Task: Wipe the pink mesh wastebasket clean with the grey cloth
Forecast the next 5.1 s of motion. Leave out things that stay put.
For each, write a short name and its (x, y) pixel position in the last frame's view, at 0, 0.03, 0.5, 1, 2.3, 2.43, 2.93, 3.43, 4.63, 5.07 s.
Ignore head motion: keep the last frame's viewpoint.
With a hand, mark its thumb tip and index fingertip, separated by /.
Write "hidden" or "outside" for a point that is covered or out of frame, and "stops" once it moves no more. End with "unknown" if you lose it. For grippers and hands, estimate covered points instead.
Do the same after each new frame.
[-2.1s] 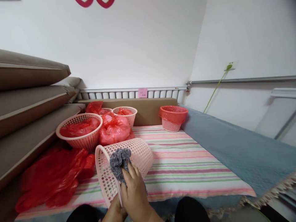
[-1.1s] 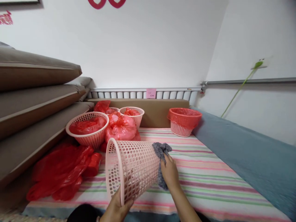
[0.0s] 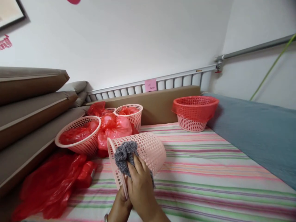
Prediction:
pink mesh wastebasket: hidden hidden (132, 167) (133, 165) (130, 166) (129, 170) (130, 172) (130, 168) hidden (131, 175)
grey cloth: (126, 156) (128, 155) (164, 150) (125, 157) (131, 154) (151, 148) (150, 150) (122, 161) (121, 166) (162, 148)
right hand: (131, 172)/(126, 158) (135, 169)/(130, 155) (167, 157)/(163, 146) (131, 178)/(125, 160) (140, 169)/(134, 156) (154, 159)/(151, 148) (153, 161)/(150, 149) (127, 182)/(123, 165) (122, 189)/(119, 172) (163, 156)/(161, 146)

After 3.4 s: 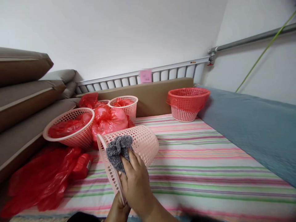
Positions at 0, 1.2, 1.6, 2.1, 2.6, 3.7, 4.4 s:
pink mesh wastebasket: (127, 157) hidden (128, 163) (126, 157) (127, 154) (127, 156) (127, 164)
grey cloth: (119, 151) (118, 155) (157, 137) (154, 140) (118, 153) (118, 155) (158, 138)
right hand: (125, 169)/(120, 154) (120, 176)/(117, 161) (158, 144)/(157, 135) (155, 145)/(153, 136) (124, 174)/(118, 157) (125, 175)/(119, 156) (161, 143)/(157, 134)

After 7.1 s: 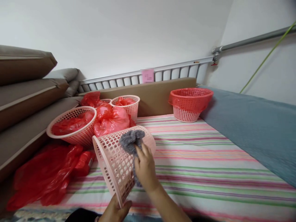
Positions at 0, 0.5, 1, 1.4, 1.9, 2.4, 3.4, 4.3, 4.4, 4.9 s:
grey cloth: (132, 143) (154, 140) (113, 159) (147, 139) (152, 140) (115, 156) (136, 142) (154, 139) (149, 139) (115, 156)
right hand: (140, 157)/(135, 144) (157, 146)/(155, 137) (118, 183)/(111, 167) (149, 149)/(146, 138) (152, 146)/(151, 137) (122, 177)/(114, 160) (140, 158)/(135, 146) (156, 145)/(155, 137) (150, 149)/(148, 139) (122, 176)/(115, 160)

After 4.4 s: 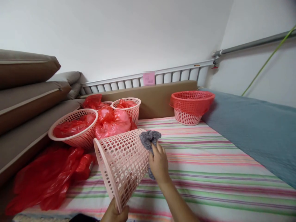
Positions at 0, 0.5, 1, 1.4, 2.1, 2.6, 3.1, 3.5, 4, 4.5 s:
grey cloth: (150, 142) (116, 159) (157, 144) (139, 144) (150, 141) (142, 144) (114, 160) (154, 141) (134, 148) (123, 154)
left hand: (129, 203)/(131, 179) (127, 202)/(129, 182) (129, 210)/(132, 190) (131, 189)/(130, 170) (129, 209)/(131, 183) (132, 189)/(130, 166) unknown
right hand: (152, 152)/(149, 142) (124, 181)/(116, 164) (159, 147)/(157, 140) (143, 158)/(140, 146) (152, 150)/(149, 140) (146, 156)/(141, 144) (126, 180)/(116, 164) (156, 149)/(153, 139) (140, 163)/(135, 149) (134, 169)/(128, 154)

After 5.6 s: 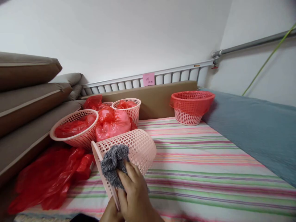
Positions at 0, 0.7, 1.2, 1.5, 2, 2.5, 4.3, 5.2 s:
pink mesh wastebasket: (123, 162) (125, 168) (125, 165) (124, 168) (126, 164) (124, 161) (125, 171) (125, 166)
grey cloth: (115, 163) (157, 144) (117, 159) (151, 141) (153, 143) (115, 163) (153, 142) (121, 156)
left hand: (129, 200)/(131, 183) (133, 214)/(136, 191) (129, 210)/(131, 189) (132, 213)/(136, 191) (135, 204)/(133, 173) (127, 201)/(130, 187) (131, 202)/(146, 187) (134, 215)/(139, 188)
right hand: (122, 188)/(114, 169) (158, 149)/(157, 141) (125, 182)/(117, 164) (154, 149)/(151, 140) (156, 150)/(154, 140) (121, 189)/(114, 172) (156, 149)/(154, 140) (133, 173)/(125, 158)

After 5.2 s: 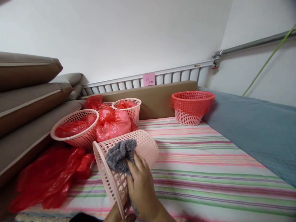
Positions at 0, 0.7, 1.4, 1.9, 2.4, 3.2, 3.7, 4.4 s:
grey cloth: (121, 155) (154, 144) (131, 148) (148, 142) (116, 161) (156, 142) (115, 165) (156, 142)
left hand: (134, 214)/(139, 187) (139, 201)/(137, 173) (135, 211)/(136, 180) (132, 215)/(135, 185) unknown
right hand: (133, 173)/(125, 157) (156, 151)/(152, 141) (141, 163)/(135, 149) (152, 152)/(149, 141) (122, 182)/(116, 168) (159, 149)/(154, 140) (123, 189)/(115, 172) (161, 148)/(156, 138)

